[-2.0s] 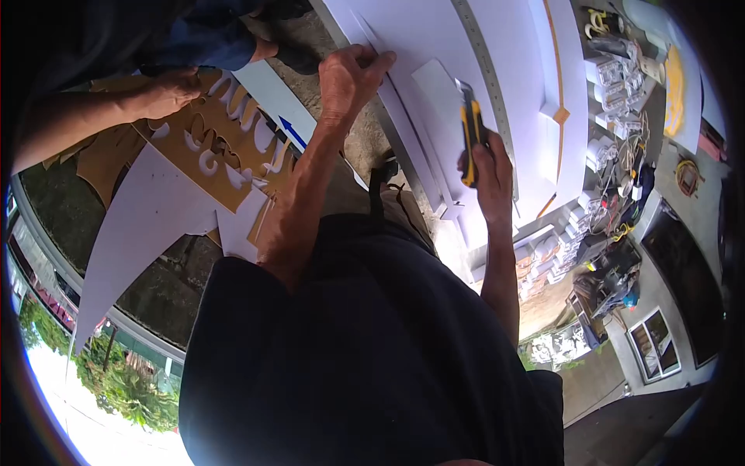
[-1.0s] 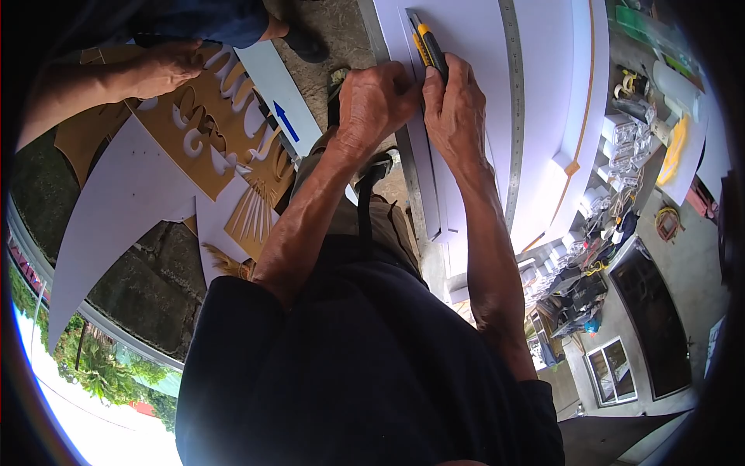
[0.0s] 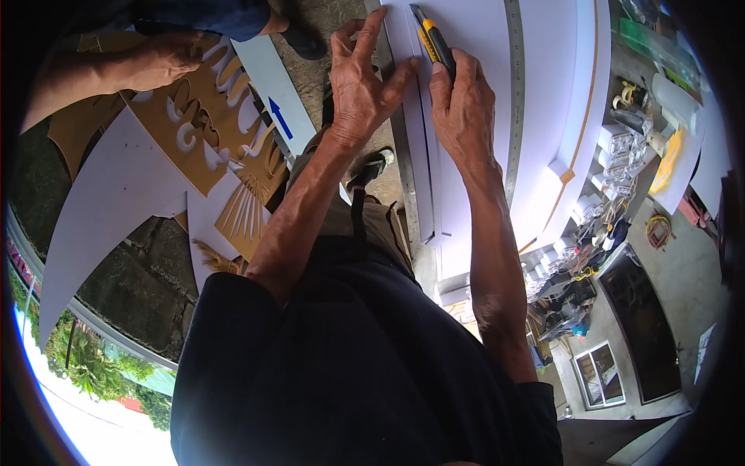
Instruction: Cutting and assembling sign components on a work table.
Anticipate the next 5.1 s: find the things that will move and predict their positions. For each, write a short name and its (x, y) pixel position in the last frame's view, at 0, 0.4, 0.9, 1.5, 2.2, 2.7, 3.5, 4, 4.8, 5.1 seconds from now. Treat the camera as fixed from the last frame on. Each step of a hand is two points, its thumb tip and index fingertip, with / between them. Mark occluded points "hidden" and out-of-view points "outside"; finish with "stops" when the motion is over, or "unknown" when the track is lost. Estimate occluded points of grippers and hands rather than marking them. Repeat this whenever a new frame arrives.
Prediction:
yellow and black utility knife: (435, 43) (437, 42) (436, 39) (439, 38) (439, 39) (437, 38) (434, 41) (434, 48) (449, 80) (435, 44)
left hand: (420, 66)/(388, 15) (422, 66)/(390, 9) (424, 69)/(401, 13) (422, 65)/(386, 5) (418, 60)/(377, 1) (416, 58)/outside (418, 58)/(379, 2) (416, 54)/outside (430, 64)/(384, 3) (426, 67)/(383, 5)
right hand: (438, 68)/(452, 56) (440, 67)/(454, 55) (439, 65)/(452, 58) (444, 65)/(456, 50) (444, 68)/(454, 48) (441, 69)/(455, 53) (435, 72)/(455, 60) (434, 79)/(452, 70) (453, 107)/(468, 109) (432, 75)/(448, 81)

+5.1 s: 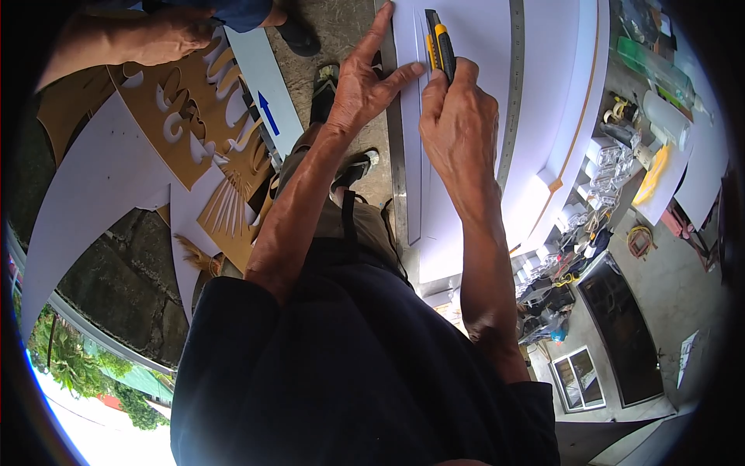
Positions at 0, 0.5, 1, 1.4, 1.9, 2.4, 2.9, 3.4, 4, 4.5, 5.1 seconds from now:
left hand: (427, 71)/(390, 5) (415, 74)/(391, 8) (418, 73)/(393, 7) (415, 71)/(393, 7) (405, 68)/(398, 18) (410, 61)/(396, 5) (412, 67)/(394, 9) (417, 72)/(395, 9) stops
right hand: (434, 79)/(449, 86) (424, 72)/(440, 74) (423, 71)/(440, 75) (420, 75)/(440, 72) (426, 66)/(438, 72) (426, 66)/(437, 73) (438, 74)/(450, 78) (453, 75)/(465, 72) (435, 66)/(447, 71) stops

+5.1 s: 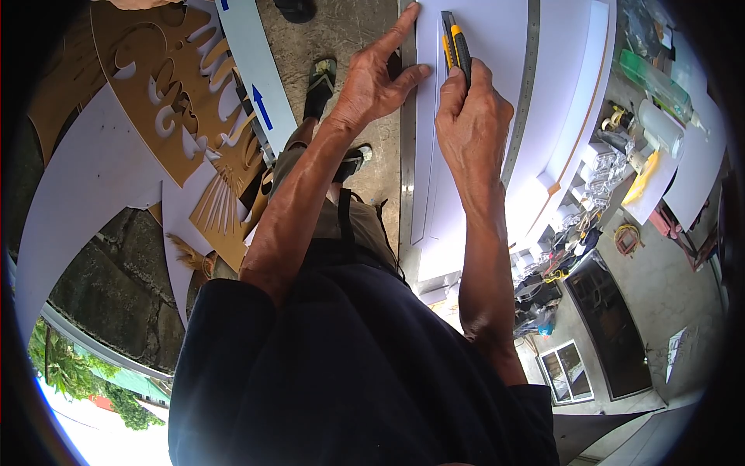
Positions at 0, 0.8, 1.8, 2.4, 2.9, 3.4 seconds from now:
yellow and black utility knife: (456, 49) (456, 45) (451, 43) (451, 45) (483, 52) (464, 51)
right hand: (453, 75)/(464, 80) (449, 72)/(462, 79) (446, 66)/(453, 80) (446, 71)/(458, 82) (486, 77)/(495, 71) (472, 78)/(477, 63)

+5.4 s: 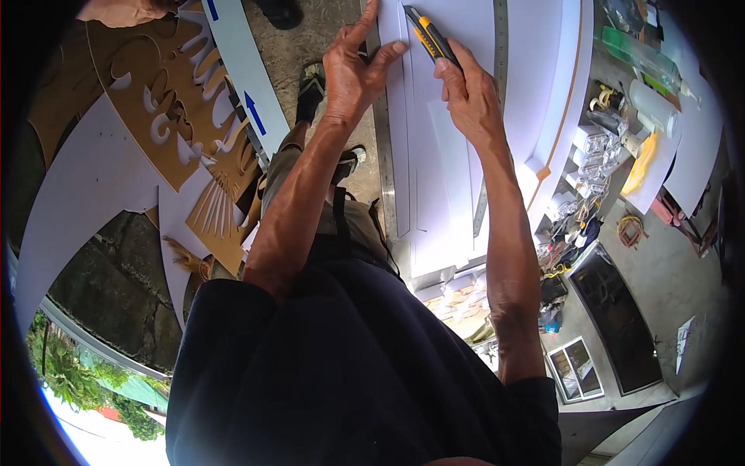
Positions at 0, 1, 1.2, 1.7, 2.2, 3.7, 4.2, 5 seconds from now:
yellow and black utility knife: (433, 40) (473, 64) stops
flat white star-shaped cutout strip: (413, 171) (413, 171) (413, 171) (444, 212) (412, 191) (506, 223) (529, 228) (523, 216)
white 3D star-shaped channel piece with orange face: (546, 161) (546, 161) (546, 161) (546, 161) (546, 161) (546, 161) (537, 132) (483, 170)
left hand: (406, 49)/(377, 4) (382, 31)/outside (389, 26)/outside (391, 5)/outside (399, 26)/(392, 4) (550, 120)/(522, 95) (538, 102)/(532, 91) (505, 114)/(491, 114)
right hand: (440, 59)/(445, 45) (401, 111)/(415, 87) (432, 153)/(439, 135) (414, 234)/(421, 224) (396, 244)/(411, 239) (460, 285)/(473, 280) (472, 283)/(482, 276) (475, 234)/(478, 226)

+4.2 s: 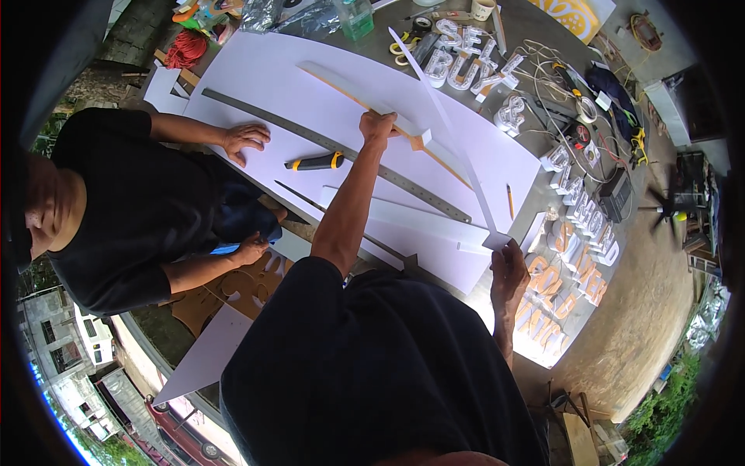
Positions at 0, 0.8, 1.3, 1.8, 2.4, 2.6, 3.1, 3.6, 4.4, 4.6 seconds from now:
flat white star-shaped cutout strip: (468, 169) (403, 177) (402, 197) (396, 193) (399, 194) (406, 195) (386, 167) (424, 189) (412, 200) (407, 204)
white 3D star-shaped channel piece with orange face: (402, 127) (384, 189) (390, 189) (394, 190) (397, 196) (403, 198) (382, 170) (403, 213) (405, 203) (402, 205)
left hand: (395, 113)/(391, 112) (364, 152)/(385, 155) (369, 151)/(386, 143) (376, 156)/(391, 150) (396, 160)/(394, 156) (397, 155)/(397, 155) (435, 225)/(437, 223) (405, 178)/(408, 163) (367, 161)/(389, 156) (367, 164)/(389, 159)
right hand: (496, 255)/(508, 242) (442, 221)/(444, 214) (429, 227)/(435, 220) (418, 213)/(425, 214) (421, 221)/(429, 215) (433, 230)/(441, 217) (434, 241)/(437, 232) (446, 234)/(447, 224) (446, 234)/(447, 226) (441, 236)/(442, 229)

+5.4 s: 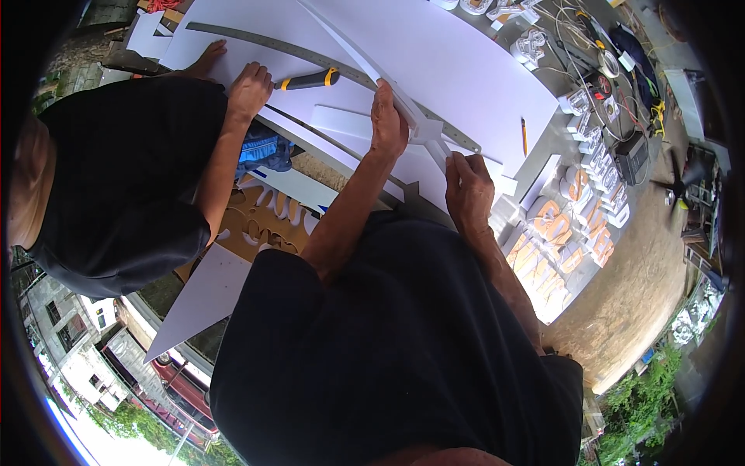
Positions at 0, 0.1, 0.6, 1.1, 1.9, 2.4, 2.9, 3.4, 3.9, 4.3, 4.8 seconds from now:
flat white star-shaped cutout strip: (412, 112) (412, 112) (407, 111) (407, 114) (415, 123) (428, 121) (441, 125) (422, 121) (407, 131) (406, 128) (404, 124)
white 3D star-shaped channel piece with orange face: (407, 115) (408, 116) (399, 112) (401, 111) (408, 114) (418, 118) (429, 123) (415, 121) (401, 128) stops
left hand: (379, 79)/(397, 76) (379, 80)/(397, 79) (377, 73)/(388, 73) (382, 74)/(391, 71) (404, 76)/(397, 71) (424, 75)/(409, 69) (438, 75)/(417, 69) (425, 81)/(410, 72) (395, 96)/(395, 55) (393, 90)/(396, 65) (399, 84)/(389, 75)
right hand: (450, 162)/(452, 156) (450, 163)/(453, 157) (445, 166)/(447, 164) (436, 165)/(439, 162) (440, 170)/(441, 167) (450, 161)/(455, 143) (446, 148)/(443, 127) (429, 158)/(437, 128) (418, 171)/(432, 134) (413, 165)/(429, 131) (417, 152)/(422, 126)

